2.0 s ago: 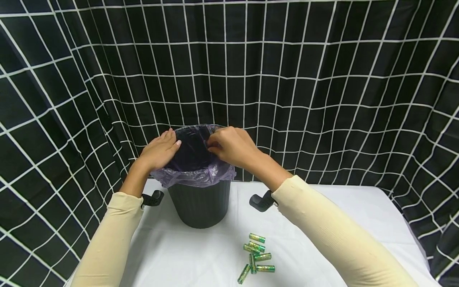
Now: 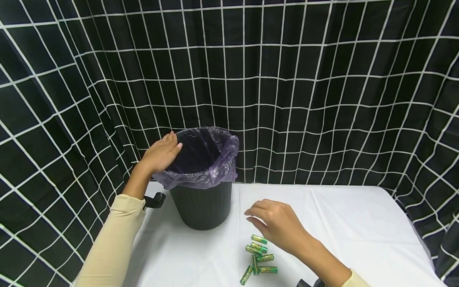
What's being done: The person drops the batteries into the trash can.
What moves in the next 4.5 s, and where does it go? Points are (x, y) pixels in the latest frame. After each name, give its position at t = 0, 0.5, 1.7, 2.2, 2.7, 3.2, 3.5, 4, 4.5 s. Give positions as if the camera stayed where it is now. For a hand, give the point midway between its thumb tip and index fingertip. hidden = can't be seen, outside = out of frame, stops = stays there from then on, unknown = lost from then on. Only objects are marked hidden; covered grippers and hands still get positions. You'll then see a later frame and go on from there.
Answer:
right hand: (256, 209) (263, 223) (272, 247) (274, 251) (274, 254) (274, 258) (276, 262) stops

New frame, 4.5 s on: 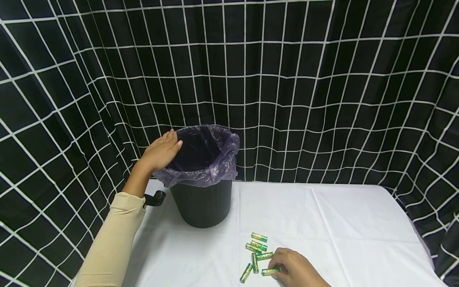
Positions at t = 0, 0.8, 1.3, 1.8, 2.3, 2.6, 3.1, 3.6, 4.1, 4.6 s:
green and gold AA battery: (270, 272) (270, 272) (269, 271) (265, 269) (257, 262) (255, 252) (251, 234) (245, 215) (236, 194) (227, 179)
right hand: (277, 263) (277, 264) (276, 263) (271, 260) (263, 253) (263, 242) (260, 226) (256, 209) (246, 189) (236, 175)

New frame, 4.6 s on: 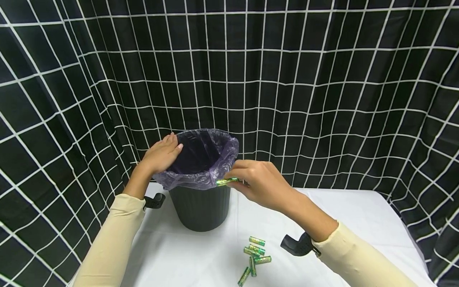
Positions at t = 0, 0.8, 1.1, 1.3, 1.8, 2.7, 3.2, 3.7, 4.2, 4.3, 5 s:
green and gold AA battery: (227, 181) (214, 159) (212, 154) (213, 153) (212, 151) hidden hidden hidden hidden hidden hidden
right hand: (236, 178) (226, 159) (224, 155) (225, 154) (223, 151) (225, 155) (237, 159) (246, 171) (252, 192) (253, 196) (254, 229)

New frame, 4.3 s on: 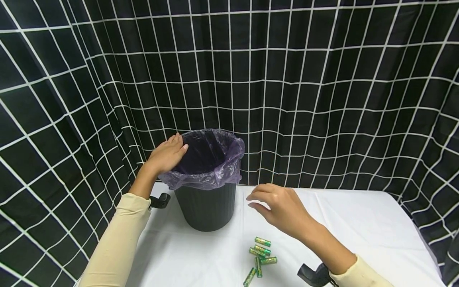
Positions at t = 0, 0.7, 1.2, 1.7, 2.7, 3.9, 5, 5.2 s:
right hand: (258, 197) (259, 230) (260, 248) (256, 254) (256, 261) (255, 270) (251, 276) (252, 273)

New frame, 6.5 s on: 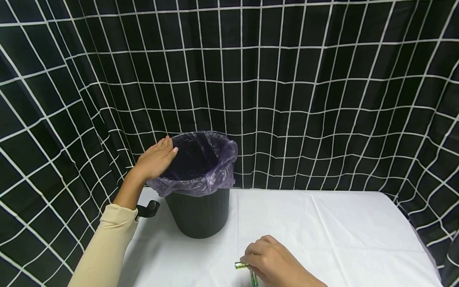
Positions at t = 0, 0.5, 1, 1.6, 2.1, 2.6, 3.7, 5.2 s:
green and gold AA battery: (243, 265) (242, 240) (231, 217) (224, 190) (216, 170) (211, 158) hidden hidden
right hand: (253, 253) (252, 230) (245, 207) (237, 185) (231, 168) (225, 158) (220, 154) (244, 191)

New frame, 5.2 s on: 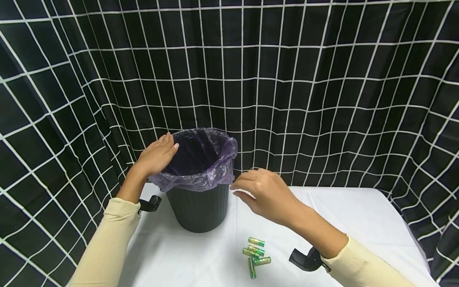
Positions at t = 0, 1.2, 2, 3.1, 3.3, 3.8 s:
right hand: (243, 186) (258, 232) (263, 241) (259, 256) (258, 258) (259, 263)

